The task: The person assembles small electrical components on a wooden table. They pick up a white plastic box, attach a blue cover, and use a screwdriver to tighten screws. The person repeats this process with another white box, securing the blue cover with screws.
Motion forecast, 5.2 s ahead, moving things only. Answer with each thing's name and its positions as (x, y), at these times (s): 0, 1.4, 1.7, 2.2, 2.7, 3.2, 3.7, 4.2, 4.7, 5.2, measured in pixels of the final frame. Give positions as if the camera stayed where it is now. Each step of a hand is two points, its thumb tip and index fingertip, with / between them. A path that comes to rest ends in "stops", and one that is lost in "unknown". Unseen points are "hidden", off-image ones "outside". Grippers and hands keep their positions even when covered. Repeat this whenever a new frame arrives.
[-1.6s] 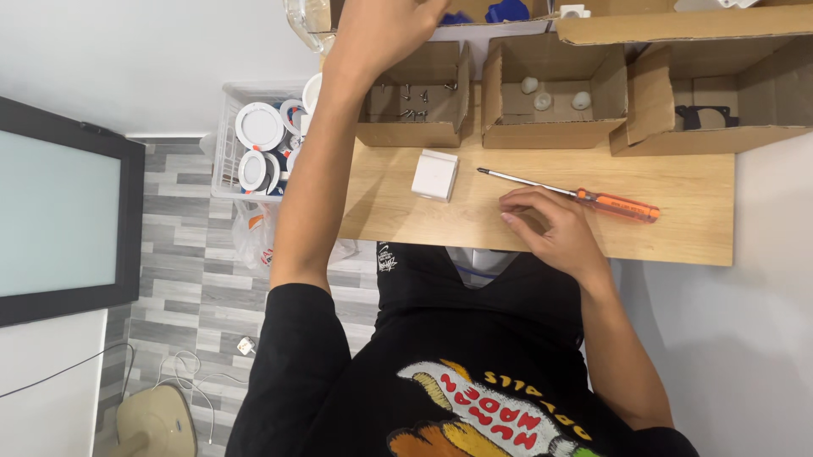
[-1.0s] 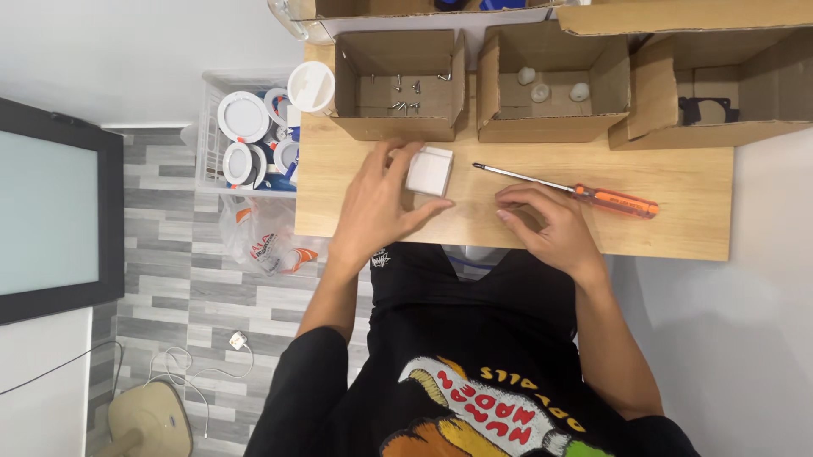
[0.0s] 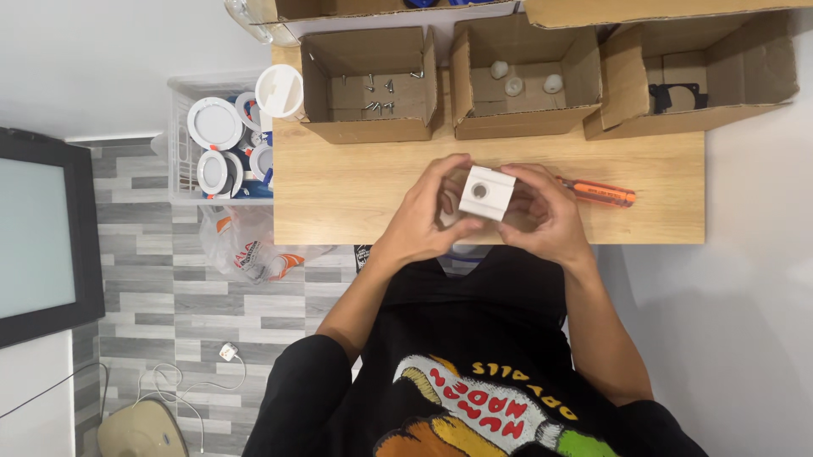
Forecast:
left hand: (483, 223)/(465, 158) (483, 218)/(487, 171) (487, 224)/(482, 164) (487, 229)/(490, 187) (492, 229)/(485, 160) (489, 225)/(485, 167) (490, 216)/(492, 187) (488, 222)/(486, 198) (485, 214)/(479, 162) (486, 224)/(475, 186)
right hand: (488, 225)/(503, 168) (508, 206)/(511, 149) (501, 216)/(504, 163) (514, 204)/(508, 172) (519, 204)/(519, 159) (522, 195)/(516, 172) (515, 203)/(506, 165) (501, 215)/(501, 163) (495, 235)/(505, 172) (496, 221)/(505, 163)

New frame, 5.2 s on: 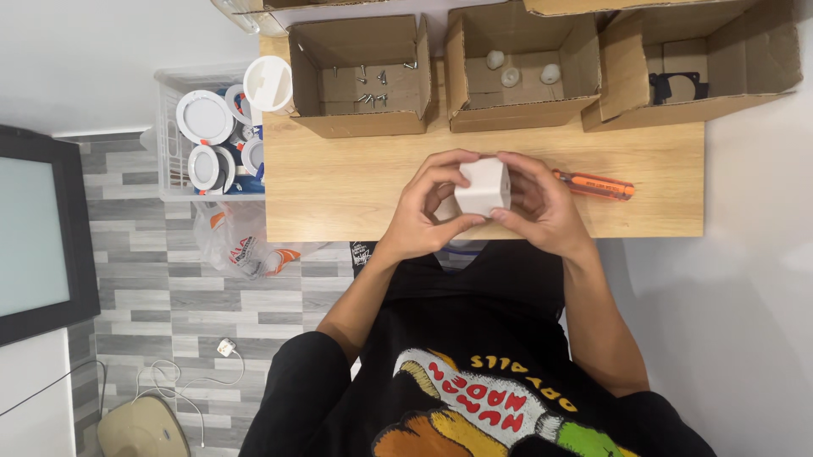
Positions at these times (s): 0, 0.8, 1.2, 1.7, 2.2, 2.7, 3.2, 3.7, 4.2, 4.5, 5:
white plastic box: (483, 187) (497, 169) outside outside outside stops
white box with blue cover: hidden hidden hidden hidden (222, 135) (222, 135) (258, 116) (227, 119) (185, 123) (197, 136) (361, 173)
cardboard box of screws: (361, 77) (361, 77) (361, 77) (361, 77) (361, 77) (361, 77) (361, 77) (361, 77) (361, 77) (361, 77) (393, 81)
left hand: (485, 219)/(473, 181) (478, 223)/(463, 158) (484, 227)/(488, 193) (490, 226)/(493, 199) (474, 227)/(477, 209) (170, 159)/(169, 147) (251, 111)/(224, 99) (278, 120)/(260, 100) (211, 118)/(154, 107) (192, 138)/(163, 101) (400, 199)/(337, 147)
right hand: (495, 216)/(504, 156) (503, 196)/(507, 152) outside unknown

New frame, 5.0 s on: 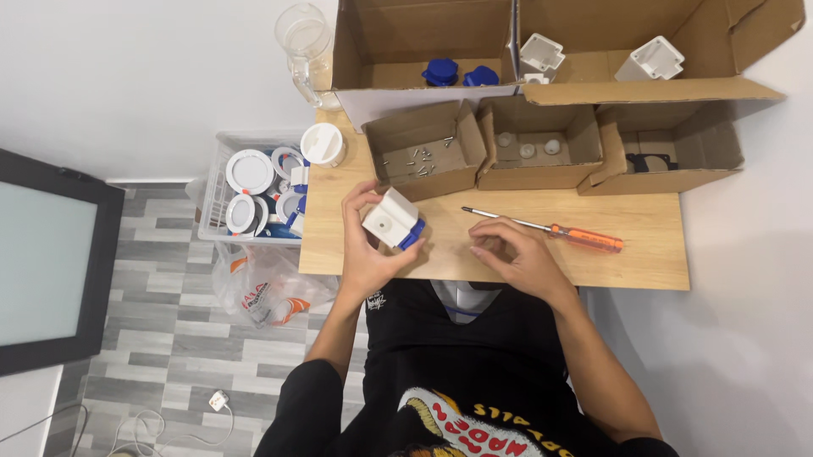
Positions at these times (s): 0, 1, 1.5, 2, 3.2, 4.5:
white box with blue cover: (394, 220) (435, 249) (458, 251) (458, 247) stops
small white round plug: (382, 223) (434, 241) (459, 240) stops
left hand: (425, 243)/(377, 197) (457, 279)/(435, 223) (475, 276)/(458, 227) (474, 276)/(457, 223) (458, 242)/(466, 225) (473, 266)/(459, 234)
right hand: (474, 249)/(469, 236) (441, 185)/(440, 173) (512, 182)/(520, 162) (503, 179)/(509, 167) (461, 282)/(464, 220) (464, 275)/(467, 220)

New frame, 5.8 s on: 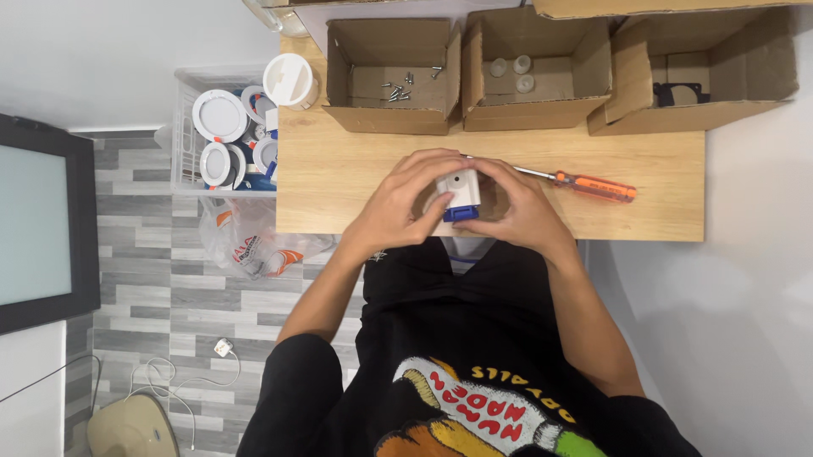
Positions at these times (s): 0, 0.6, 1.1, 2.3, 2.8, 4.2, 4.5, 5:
white box with blue cover: (459, 194) (462, 195) (459, 195) (458, 200) (452, 187) (441, 171) stops
orange-handled screwdriver: (556, 178) (556, 178) (556, 178) (556, 178) (552, 180) (570, 197) stops
small white round plug: (456, 180) (461, 161) (467, 140) hidden (485, 100) stops
left hand: (451, 193)/(468, 165) (464, 188)/(475, 177) (479, 155)/(483, 143) (491, 153)/(504, 140) (470, 211)/(472, 176) (468, 194)/(455, 153) stops
right hand: (460, 226)/(466, 163) (458, 227)/(467, 163) (456, 229)/(466, 164) (479, 225)/(495, 162) (571, 196)/(580, 178) (618, 207)/(629, 202) (622, 193)/(613, 203) (607, 215)/(612, 196)

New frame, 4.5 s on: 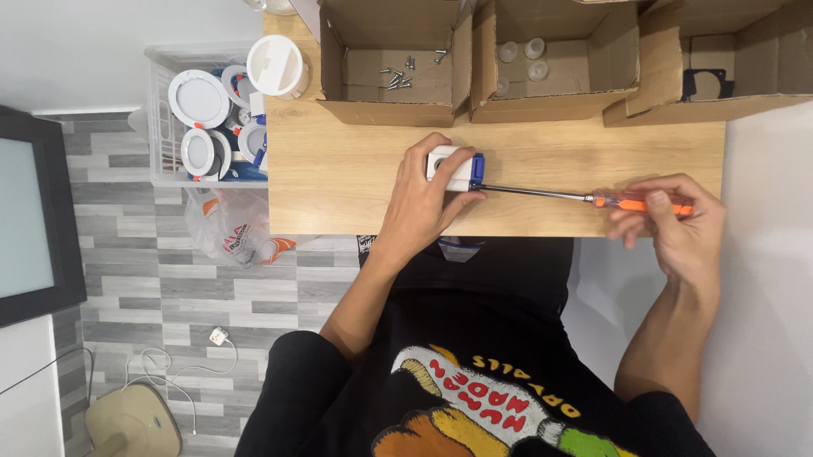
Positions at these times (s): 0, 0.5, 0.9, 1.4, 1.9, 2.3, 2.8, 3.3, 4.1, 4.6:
white box with blue cover: (455, 169) (453, 168) (455, 166) (453, 169) (455, 169) (465, 160) stops
orange-handled screwdriver: (592, 198) (588, 196) (589, 189) (590, 195) (589, 196) (603, 189) (601, 192) (603, 186) (607, 185) (605, 193)
left hand: (485, 193)/(471, 149) (483, 192)/(469, 148) (485, 189)/(469, 146) (482, 191)/(467, 148) (484, 193)/(470, 149) (494, 183)/(481, 141) stops
right hand: (648, 189)/(635, 198) (628, 210)/(633, 189) (631, 201)/(630, 173) (631, 200)/(633, 184) (637, 206)/(626, 181) (639, 203)/(656, 188) (651, 186)/(642, 188) (637, 205)/(644, 169) (638, 204)/(668, 173) (650, 205)/(653, 188)

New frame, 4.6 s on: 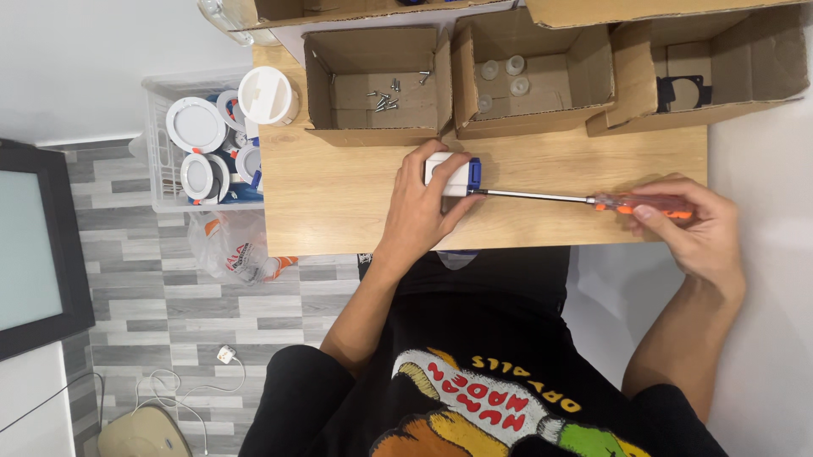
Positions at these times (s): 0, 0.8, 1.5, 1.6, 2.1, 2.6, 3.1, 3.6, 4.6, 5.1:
white box with blue cover: (452, 174) (453, 174) (451, 175) (451, 175) (452, 177) (448, 188) (456, 186) (463, 191) stops
orange-handled screwdriver: (592, 201) (590, 199) (594, 202) (596, 202) (600, 206) (611, 204) (619, 195) (626, 203) (601, 208) (599, 208)
left hand: (482, 195)/(466, 154) (481, 195)/(466, 154) (481, 196)/(464, 154) (480, 196)/(463, 153) (477, 198)/(479, 196) (408, 97)/(410, 97) (470, 223)/(476, 173) (464, 205)/(486, 171) (488, 213)/(486, 182) (488, 212)/(487, 183)
right hand: (636, 210)/(639, 194) (635, 207)/(639, 193) (635, 220)/(641, 212) (637, 221)/(646, 214) (644, 224)/(653, 218) (654, 224)/(670, 216) (666, 216)/(677, 204) (694, 207)/(687, 201) (661, 209)/(657, 205) (654, 203)/(646, 224)

